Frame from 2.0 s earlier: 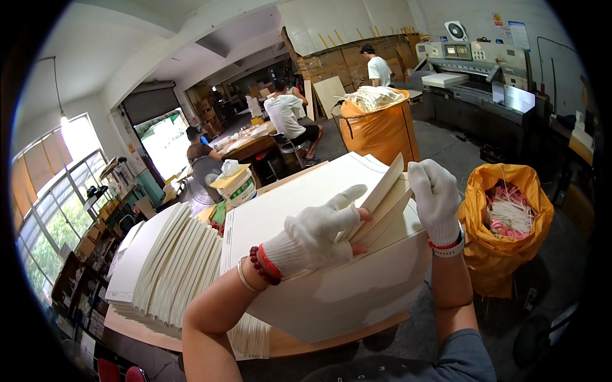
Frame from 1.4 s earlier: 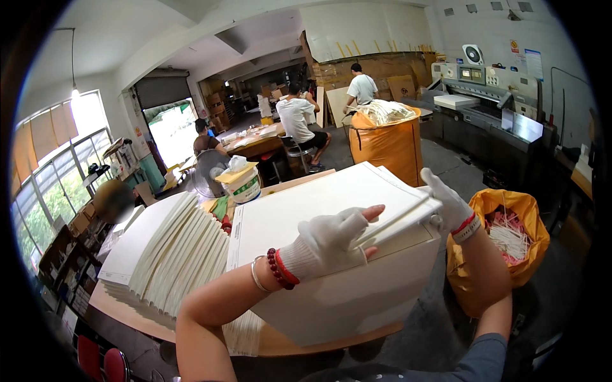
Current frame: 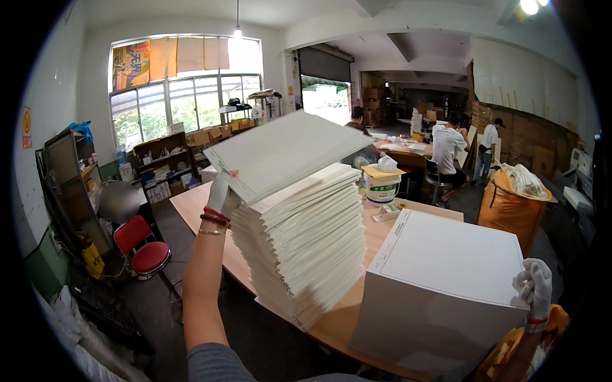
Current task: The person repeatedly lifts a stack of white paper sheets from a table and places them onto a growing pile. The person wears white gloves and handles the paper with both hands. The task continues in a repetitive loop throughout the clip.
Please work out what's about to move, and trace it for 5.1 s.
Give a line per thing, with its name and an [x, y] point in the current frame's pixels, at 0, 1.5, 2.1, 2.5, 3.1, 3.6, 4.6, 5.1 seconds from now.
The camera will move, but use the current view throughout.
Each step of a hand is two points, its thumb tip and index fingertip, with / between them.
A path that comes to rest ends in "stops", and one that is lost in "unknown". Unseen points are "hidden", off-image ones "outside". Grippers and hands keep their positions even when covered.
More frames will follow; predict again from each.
batch of white paper sheets: [287, 155] [287, 173] stops
batch of white paper sheets: [451, 253] [464, 248] [461, 241] stops
left hand: [237, 169]/[240, 164] [476, 288]/[476, 283] [472, 283]/[499, 270] [479, 291]/[495, 271] [479, 290]/[495, 275] [478, 288]/[489, 280] [480, 286]/[490, 281] [477, 288]/[499, 277]
right hand: [537, 259]/[527, 264] [536, 259]/[538, 255] [540, 261]/[541, 257] [540, 261]/[540, 259] [540, 261]/[539, 262] [541, 262]/[542, 259] [537, 260]/[534, 267] [537, 264]/[536, 264]

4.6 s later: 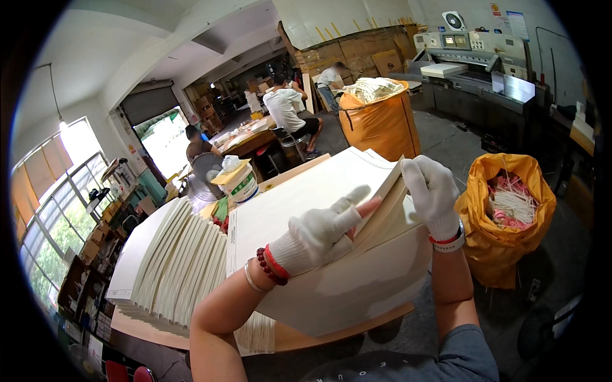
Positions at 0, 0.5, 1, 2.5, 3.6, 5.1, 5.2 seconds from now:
batch of white paper sheets: [311, 197] [314, 197] [313, 197] [314, 197] [265, 232] [136, 243] [136, 243]
left hand: [353, 234]/[363, 220] [352, 236]/[369, 211] [357, 248]/[366, 217] [359, 238]/[372, 214] [206, 288]/[209, 273] [362, 252]/[357, 242] [365, 246]/[360, 237]
right hand: [407, 163]/[410, 171] [410, 167]/[409, 167] [416, 166]/[412, 170] [431, 164]/[423, 160] [411, 162]/[403, 174] [446, 190]/[439, 182] [450, 194]/[443, 185]

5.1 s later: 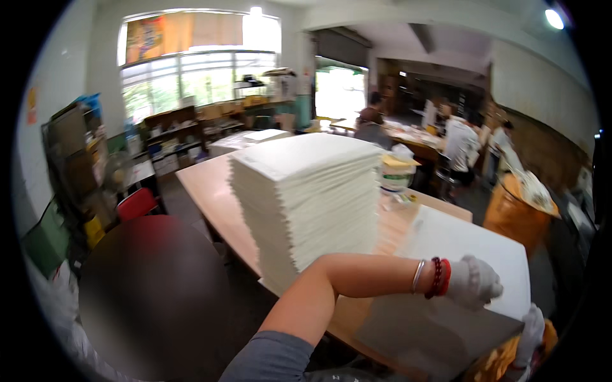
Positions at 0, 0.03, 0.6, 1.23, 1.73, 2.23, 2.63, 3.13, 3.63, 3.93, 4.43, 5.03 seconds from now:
batch of white paper sheets: [464, 253] [464, 253] [485, 255] [485, 252] [486, 248] [485, 248] [482, 248] [479, 248] [480, 247] [477, 247] stops
left hand: [478, 305]/[480, 297] [481, 303]/[483, 295] [474, 300]/[475, 289] [473, 305]/[499, 284] [480, 299]/[504, 280] [479, 300]/[498, 285] [475, 305]/[495, 289] [480, 290]/[495, 287] [482, 294]/[497, 285] [474, 299]/[492, 289] [472, 295]/[491, 292] [473, 293]/[490, 291]
right hand: [527, 313]/[528, 304] [526, 317]/[528, 308] [533, 277]/[536, 273] [532, 280]/[539, 272] [533, 281]/[538, 275] [534, 280]/[541, 274] [532, 282]/[538, 275] [530, 284]/[538, 277] [532, 282]/[536, 278] stops

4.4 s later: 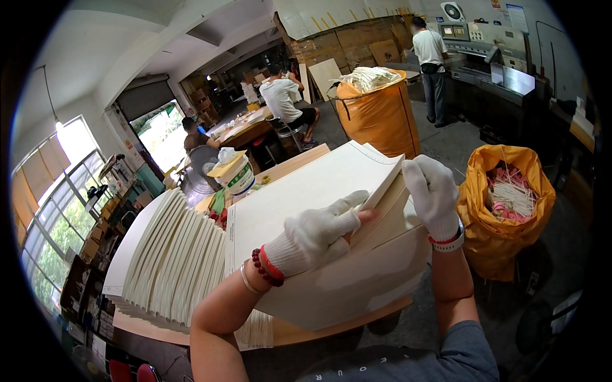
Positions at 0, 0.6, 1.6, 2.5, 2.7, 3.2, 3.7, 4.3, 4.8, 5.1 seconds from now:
batch of white paper sheets: [311, 193] [310, 194] [318, 196] [162, 238] [114, 223] [129, 242] stops
batch of white paper sheets: hidden hidden hidden [290, 233] [290, 233] [290, 233] [303, 219] [318, 202] [316, 197] [314, 197]
left hand: [343, 241]/[363, 221] [343, 237]/[362, 221] [329, 245]/[338, 215] [127, 301]/[129, 286] [92, 275]/[93, 262] [98, 275]/[102, 271] [346, 265]/[339, 253] [354, 242]/[347, 240] [348, 242]/[358, 221] [359, 251]/[360, 216]
right hand: [406, 173]/[408, 163] [407, 174]/[408, 165] [402, 175]/[391, 175] [408, 160]/[402, 171] [412, 159]/[404, 169] [412, 158]/[404, 169] [440, 194]/[436, 188] [400, 170]/[402, 167] [405, 168]/[410, 174] [406, 175]/[408, 163]

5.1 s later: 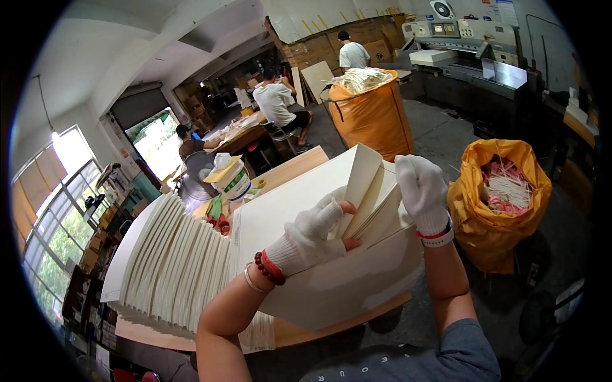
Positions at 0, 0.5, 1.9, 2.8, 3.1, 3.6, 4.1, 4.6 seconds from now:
left hand: [354, 247]/[354, 212] [346, 240]/[361, 213] [355, 241]/[354, 219] [349, 237]/[363, 207] [351, 244]/[362, 215] [349, 240]/[366, 217] [353, 238]/[364, 209] [269, 222]/[266, 198]
right hand: [396, 171]/[398, 159] [397, 171]/[397, 165] [398, 175]/[400, 163] [397, 174]/[397, 165] [398, 174]/[400, 164] [398, 173]/[399, 164] [409, 166]/[410, 152] [398, 179]/[385, 171]

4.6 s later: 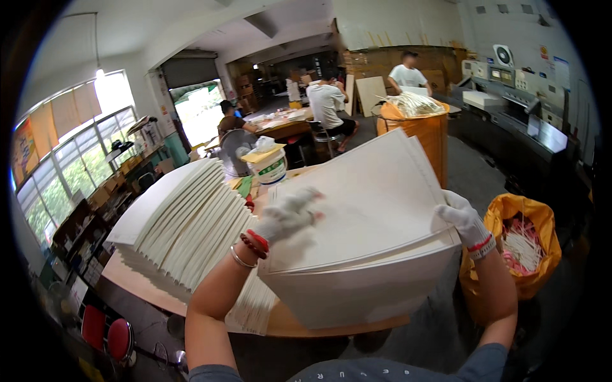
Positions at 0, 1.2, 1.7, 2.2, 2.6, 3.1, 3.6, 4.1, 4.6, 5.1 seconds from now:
batch of white paper sheets: [359, 205] [147, 195] stops
batch of white paper sheets: hidden [320, 234] [320, 234] [361, 213] [373, 203] [367, 202] [364, 201] [366, 201] [364, 201] [360, 201]
left hand: [309, 212]/[312, 190] [112, 216]/[113, 213] [239, 265]/[229, 238] [384, 253]/[390, 246] [387, 251]/[373, 244] [382, 257]/[401, 221] [387, 255]/[402, 229] [387, 257]/[399, 235] [380, 246]/[397, 236] [385, 250]/[397, 227]
right hand: [438, 205]/[426, 195] [440, 192]/[431, 199] [463, 208]/[457, 204] [441, 215]/[440, 203] [439, 197]/[440, 192] [440, 197]/[439, 192] [439, 197]/[439, 191] [443, 196]/[440, 194] [440, 204]/[444, 198] [440, 203]/[441, 197]

